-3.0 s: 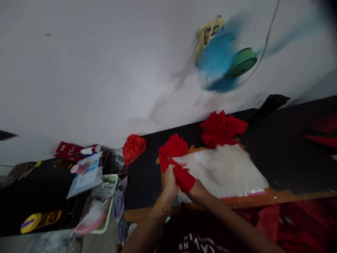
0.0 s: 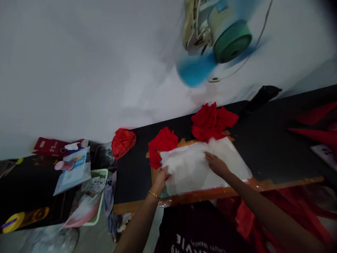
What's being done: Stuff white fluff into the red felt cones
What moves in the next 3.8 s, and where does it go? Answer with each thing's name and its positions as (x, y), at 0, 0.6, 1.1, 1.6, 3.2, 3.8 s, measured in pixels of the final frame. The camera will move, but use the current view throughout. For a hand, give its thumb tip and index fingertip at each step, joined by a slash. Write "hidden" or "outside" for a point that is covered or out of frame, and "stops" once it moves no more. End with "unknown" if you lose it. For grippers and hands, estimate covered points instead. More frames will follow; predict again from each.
tuft of white fluff: (185, 164) (175, 164) (181, 165) (181, 166) (181, 174) (183, 176)
right hand: (212, 164)/(204, 157) (195, 163)/(194, 153) (183, 158)/(183, 160) (186, 157)/(191, 163) (186, 165)/(185, 167) (186, 167)/(185, 170)

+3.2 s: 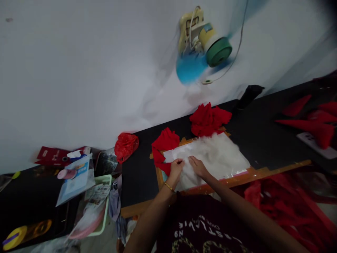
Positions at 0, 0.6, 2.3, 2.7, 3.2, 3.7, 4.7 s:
left hand: (187, 162)/(185, 161) (186, 164)/(185, 162) (183, 158)/(181, 158) (184, 159)/(181, 161) (180, 156)/(179, 158) (183, 158)/(182, 161) (187, 164)/(186, 163)

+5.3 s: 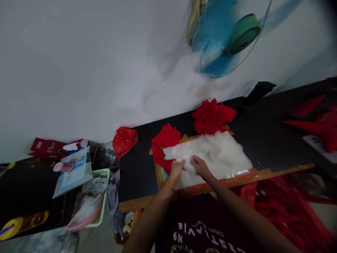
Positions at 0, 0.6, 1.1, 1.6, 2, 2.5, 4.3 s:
right hand: (190, 161)/(190, 161) (190, 161)/(196, 164) (194, 160)/(197, 162) (192, 161)/(192, 157) (192, 157)/(192, 158) (190, 157)/(187, 159) (187, 163)/(189, 164)

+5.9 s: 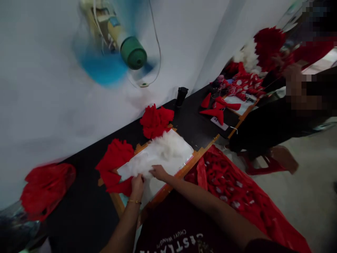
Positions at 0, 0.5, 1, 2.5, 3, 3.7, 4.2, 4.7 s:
red felt cone: (118, 186) (118, 186) (118, 186) (118, 186) (118, 186) (120, 189) (119, 188) (131, 184)
tuft of white fluff: (144, 172) (147, 175) (148, 176) (141, 178) (144, 182) (149, 188) (148, 188) (147, 194)
left hand: (141, 167)/(144, 171) (146, 172)/(147, 176) (148, 174)/(147, 177) (137, 185)/(135, 183) (144, 175)/(147, 174) (139, 187)/(134, 186) (130, 186)/(131, 185) (137, 181)/(139, 180)
right hand: (151, 172)/(154, 174) (152, 170)/(154, 171) (150, 170)/(150, 171) (145, 173)/(140, 175) (150, 181)/(145, 175) (155, 178)/(153, 176) (151, 180)/(149, 178) (140, 185)/(138, 188)

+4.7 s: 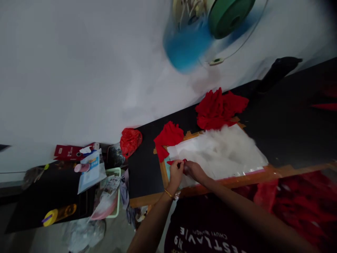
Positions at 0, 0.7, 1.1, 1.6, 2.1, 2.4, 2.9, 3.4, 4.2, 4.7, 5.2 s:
red felt cone: (177, 163) (170, 158) (166, 158) (167, 156) (169, 156) (170, 156) (169, 155) (167, 155) (182, 161) (176, 161) (182, 163)
tuft of white fluff: (189, 177) (184, 162) hidden hidden hidden hidden (177, 158) (179, 163) (184, 165) (186, 167) (187, 165)
left hand: (183, 162)/(185, 163) (165, 154)/(159, 149) (172, 154)/(169, 149) (169, 150)/(171, 148) (176, 155)/(174, 149) (172, 154)/(173, 150) (167, 148)/(176, 149) (170, 151)/(176, 151) (187, 157)/(186, 150) (174, 151)/(180, 151) (183, 159)/(183, 154)
right hand: (185, 167)/(182, 168) (174, 164)/(171, 156) (172, 160)/(166, 155) (181, 165)/(171, 163) (180, 168)/(174, 166) (178, 167)/(174, 166) (184, 164)/(175, 161) (189, 166)/(184, 156) (190, 156)/(191, 153) (195, 168)/(188, 165) (194, 176)/(184, 171)

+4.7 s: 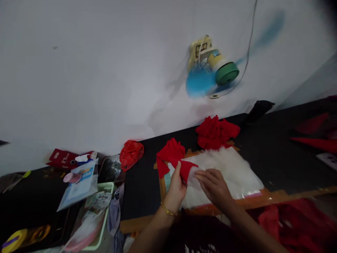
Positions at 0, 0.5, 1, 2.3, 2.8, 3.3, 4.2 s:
left hand: (182, 161)/(186, 162) (190, 168)/(189, 166) (182, 163)/(186, 164) (184, 163)/(184, 164) (188, 167)/(187, 164) (198, 174)/(197, 169) (190, 166)/(191, 162)
right hand: (200, 178)/(194, 175) (198, 190)/(188, 184) (196, 187)/(186, 181) (196, 177)/(188, 170) (192, 184)/(186, 183) (193, 170)/(195, 171) (187, 176)/(192, 183)

